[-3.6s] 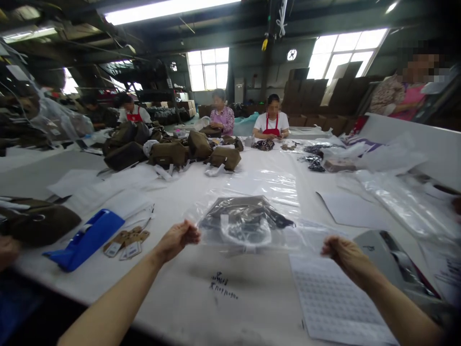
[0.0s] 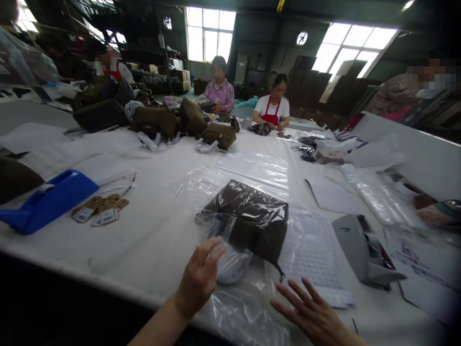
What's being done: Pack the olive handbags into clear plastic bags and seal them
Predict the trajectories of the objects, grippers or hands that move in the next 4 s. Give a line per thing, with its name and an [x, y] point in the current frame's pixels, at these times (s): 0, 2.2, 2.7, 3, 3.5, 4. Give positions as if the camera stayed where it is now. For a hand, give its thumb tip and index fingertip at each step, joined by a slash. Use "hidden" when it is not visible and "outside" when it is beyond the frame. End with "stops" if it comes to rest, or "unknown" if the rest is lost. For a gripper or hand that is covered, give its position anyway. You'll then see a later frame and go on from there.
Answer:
olive handbag in clear plastic bag: [249, 219] [250, 253] [249, 250] [249, 249] [249, 246] [237, 256]
left hand: [214, 260]/[226, 246] [231, 267]/[233, 246] unknown
right hand: [300, 299]/[273, 297] [350, 305]/[347, 297] [395, 257]/[398, 252] [419, 269]/[414, 268] [352, 252]/[356, 261] [233, 245]/[235, 231]

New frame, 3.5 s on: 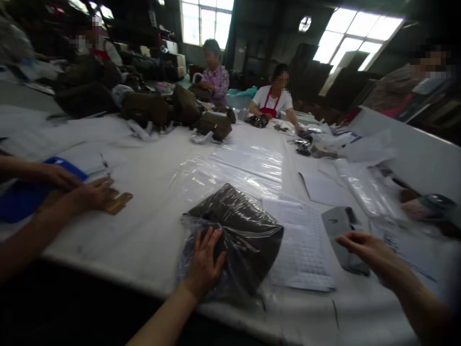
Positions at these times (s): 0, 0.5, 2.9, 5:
olive handbag in clear plastic bag: [236, 238] [224, 247] hidden hidden
left hand: [218, 254]/[218, 234] [218, 258]/[216, 237] [233, 181]/[236, 181] unknown
right hand: [333, 243]/[336, 251] [221, 237]/[224, 224] unknown

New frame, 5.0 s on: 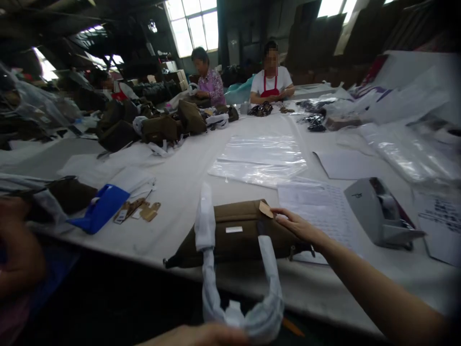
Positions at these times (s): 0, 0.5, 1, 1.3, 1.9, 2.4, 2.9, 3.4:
olive handbag with wrapped handles and tag: [236, 234] [241, 238] [241, 240] [241, 239] [241, 217] [247, 233] [248, 215] [249, 209]
clear plastic bag: [259, 161] [259, 161] [259, 161] [259, 161] [259, 161] [259, 161] [259, 161] [251, 166]
right hand: [276, 219]/[271, 213] [258, 217]/[266, 212] [267, 204]/[265, 203] [260, 206]/[262, 205] [260, 200]/[270, 191] [264, 211]/[257, 203] [248, 226]/[251, 203] [270, 181]/[270, 169]

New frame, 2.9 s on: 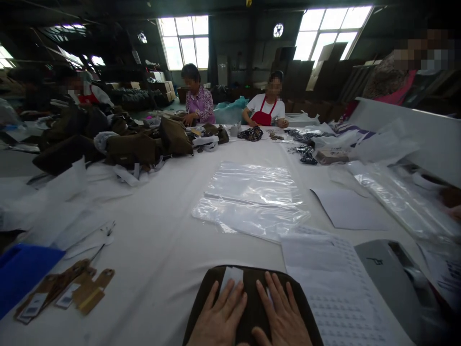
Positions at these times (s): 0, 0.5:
olive handbag with wrapped handles and tag: [251, 308] [251, 294]
left hand: [246, 343]/[247, 297] [228, 232]/[232, 232]
right hand: [251, 329]/[254, 284] [275, 241]/[274, 223]

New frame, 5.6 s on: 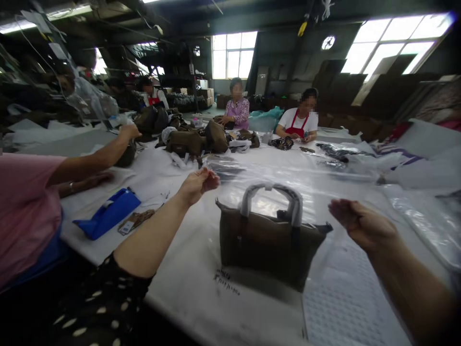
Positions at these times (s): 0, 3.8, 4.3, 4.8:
olive handbag with wrapped handles and tag: [268, 246] [317, 233] stops
clear plastic bag: [270, 226] [272, 246] stops
white sheet of sticker labels: [342, 288] [356, 268] [347, 271] [371, 275]
right hand: [355, 207]/[353, 206] [407, 317]/[407, 315] [400, 312]/[400, 320] [424, 310]/[413, 311]

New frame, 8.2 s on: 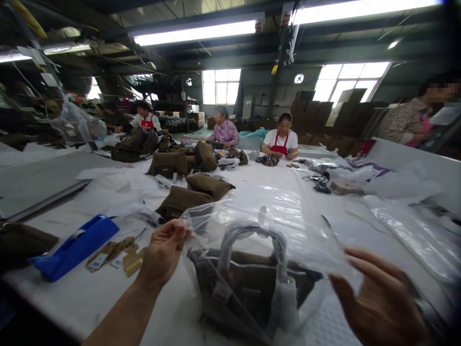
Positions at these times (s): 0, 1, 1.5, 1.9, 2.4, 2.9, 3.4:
olive handbag with wrapped handles and tag: [252, 288] [246, 292] [240, 284] [236, 279] [253, 264] [248, 218] [243, 256]
clear plastic bag: [256, 264] [242, 276] [235, 266] [232, 260] [259, 243] [254, 224] [242, 292]
left hand: [184, 227]/[185, 228] [158, 249]/[152, 246] unknown
right hand: [329, 271]/[345, 256] [322, 297]/[310, 252] [436, 302]/[386, 235] [353, 231]/[353, 237] [340, 201]/[345, 210] [354, 231]/[349, 233] [362, 344]/outside

